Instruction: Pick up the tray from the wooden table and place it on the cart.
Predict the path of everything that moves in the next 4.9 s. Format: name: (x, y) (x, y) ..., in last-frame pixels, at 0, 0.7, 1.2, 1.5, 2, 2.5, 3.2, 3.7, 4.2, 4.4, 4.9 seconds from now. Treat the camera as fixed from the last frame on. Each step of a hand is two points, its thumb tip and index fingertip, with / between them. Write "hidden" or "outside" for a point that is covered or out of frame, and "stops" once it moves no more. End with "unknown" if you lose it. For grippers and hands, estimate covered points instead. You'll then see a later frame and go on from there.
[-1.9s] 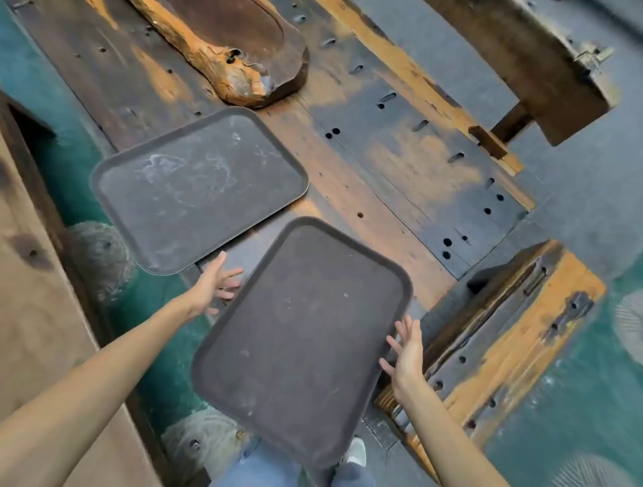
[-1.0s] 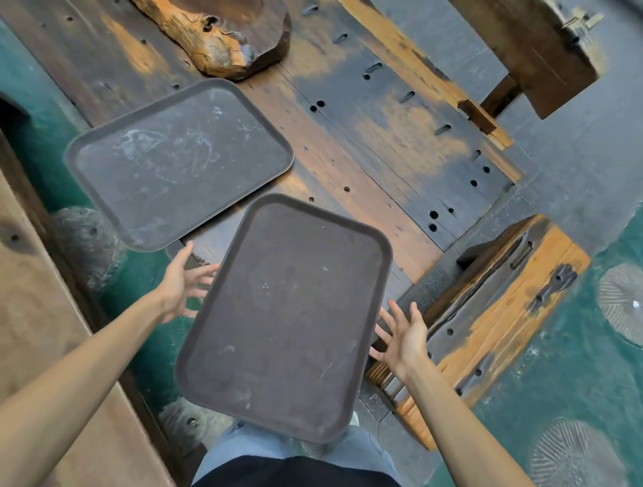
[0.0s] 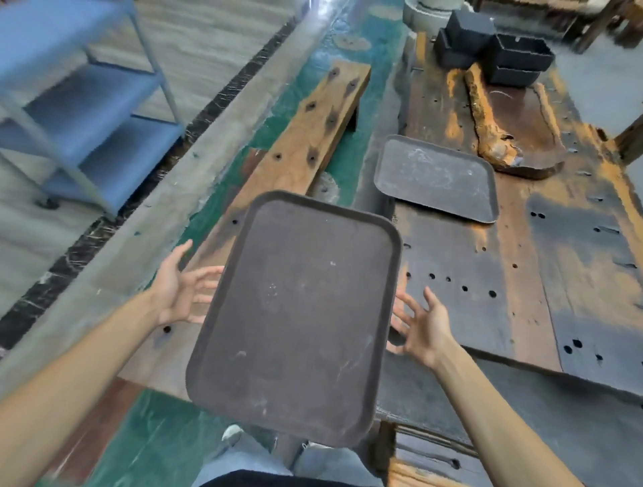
dark brown serving tray: (299, 309) outside outside outside outside outside (27, 45) outside outside outside outside
left hand: (194, 243)/(229, 271) outside outside outside outside outside outside outside outside outside outside
right hand: (422, 290)/(393, 294) (140, 304)/(112, 328) (3, 258)/outside outside outside (42, 79)/(39, 96) (85, 5)/(78, 15) outside outside outside/(3, 8) outside/(3, 24)

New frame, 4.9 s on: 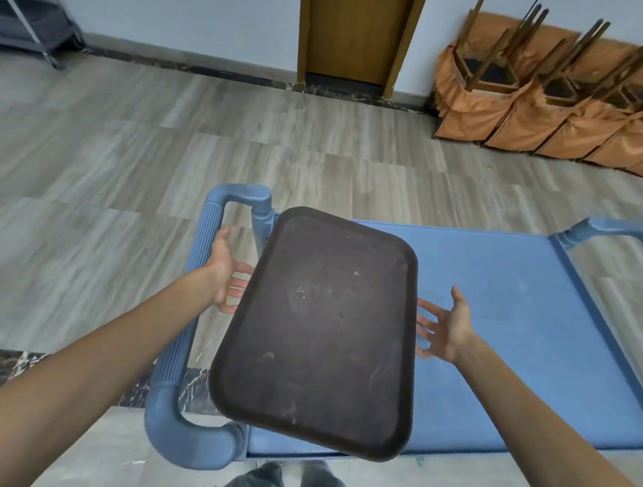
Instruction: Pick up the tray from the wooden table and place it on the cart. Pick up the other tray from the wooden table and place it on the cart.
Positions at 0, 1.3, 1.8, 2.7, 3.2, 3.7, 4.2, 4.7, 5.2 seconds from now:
left hand: (230, 227)/(257, 277) (203, 303)/(160, 255) outside outside outside unknown
right hand: (451, 287)/(412, 302) (275, 279)/(277, 233) (13, 354)/(21, 296) outside outside unknown

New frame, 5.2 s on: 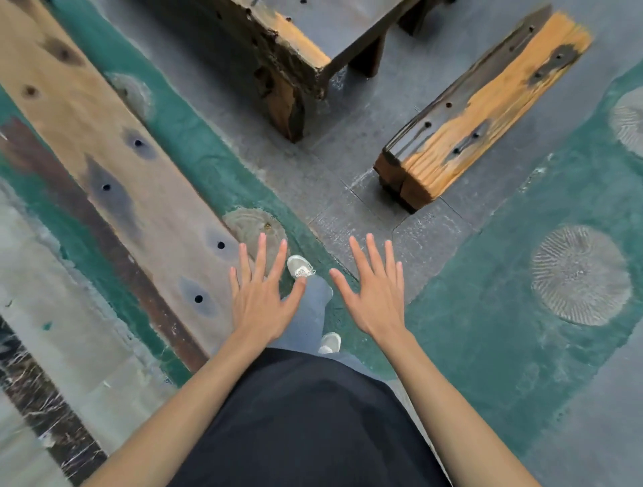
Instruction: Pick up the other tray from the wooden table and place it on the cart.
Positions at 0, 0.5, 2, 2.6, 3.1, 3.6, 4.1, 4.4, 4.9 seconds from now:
gray tray with white stains: outside outside outside outside outside outside (317, 83) (342, 129) (395, 222)
left hand: (301, 279)/(280, 241) (266, 120)/(241, 90) outside outside outside outside outside outside/(402, 41) (557, 135)/(496, 165)
right hand: (334, 270)/(355, 238) (283, 114)/(293, 86) outside outside outside (314, 9)/(301, 13) (327, 143)/(325, 131) (327, 204)/(331, 191) (349, 314)/(359, 292)

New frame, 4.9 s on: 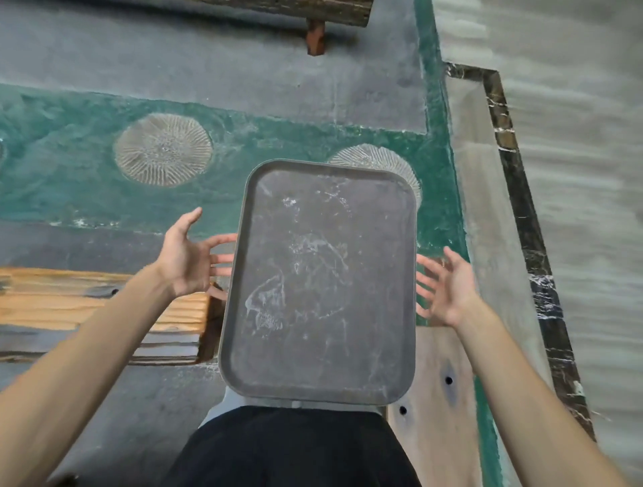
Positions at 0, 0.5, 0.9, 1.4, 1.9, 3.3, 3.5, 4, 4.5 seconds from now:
gray tray with white stains: (320, 281) (413, 222) (513, 190) (625, 225) outside outside outside outside outside
left hand: (201, 211)/(239, 240) (356, 123)/(368, 160) (490, 93)/(486, 127) (640, 131)/(620, 164) outside outside outside outside outside
right hand: (440, 249)/(410, 257) (531, 248)/(498, 243) (618, 240)/(585, 231) outside outside outside outside unknown

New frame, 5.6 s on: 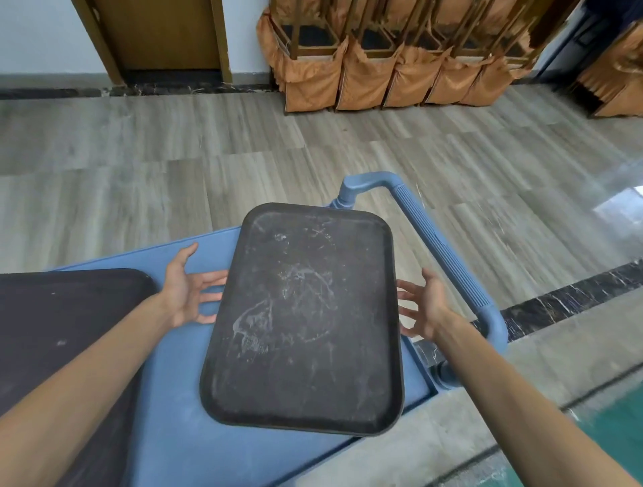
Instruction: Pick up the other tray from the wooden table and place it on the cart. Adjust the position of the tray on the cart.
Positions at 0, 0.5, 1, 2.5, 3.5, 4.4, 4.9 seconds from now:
dark brown serving tray: (45, 377) (45, 377) (45, 377) (25, 431) (72, 409) (70, 404) (42, 420)
left hand: (200, 246)/(235, 278) (189, 250)/(231, 271) (75, 315)/(156, 309) outside outside outside outside
right hand: (422, 272)/(389, 285) (420, 277)/(395, 284) (376, 261)/(351, 272) (155, 334)/(150, 335) (140, 359)/(156, 341) outside (196, 478)/(205, 437)

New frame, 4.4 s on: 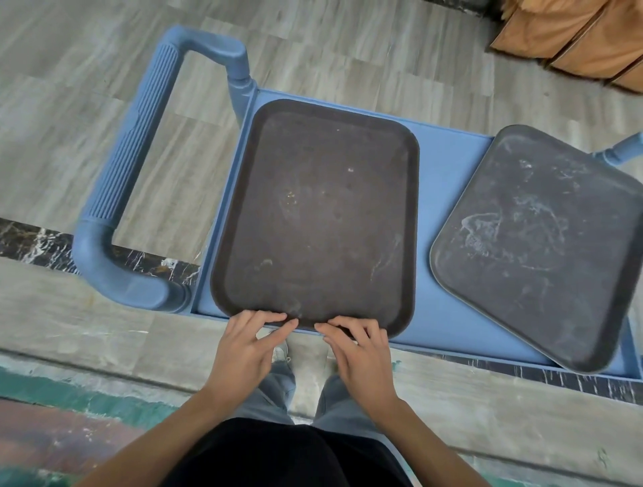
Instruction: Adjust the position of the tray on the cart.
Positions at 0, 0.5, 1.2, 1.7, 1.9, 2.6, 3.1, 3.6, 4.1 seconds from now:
gray tray with white stains: (543, 241) (543, 241) (539, 243) (545, 247) (542, 245) (525, 252) (528, 252) stops
left hand: (262, 341)/(292, 321) (369, 291)/(370, 273) (483, 159)/(475, 178) (492, 136)/(490, 177) (478, 143)/(481, 182) (492, 215)/(479, 213) (500, 370)/(489, 342) (454, 366)/(490, 352) (453, 369)/(490, 352)
right hand: (333, 342)/(322, 326) (454, 308)/(462, 285) outside outside outside outside/(619, 227) (522, 368)/(511, 337) (515, 365)/(505, 354) (514, 362)/(505, 351)

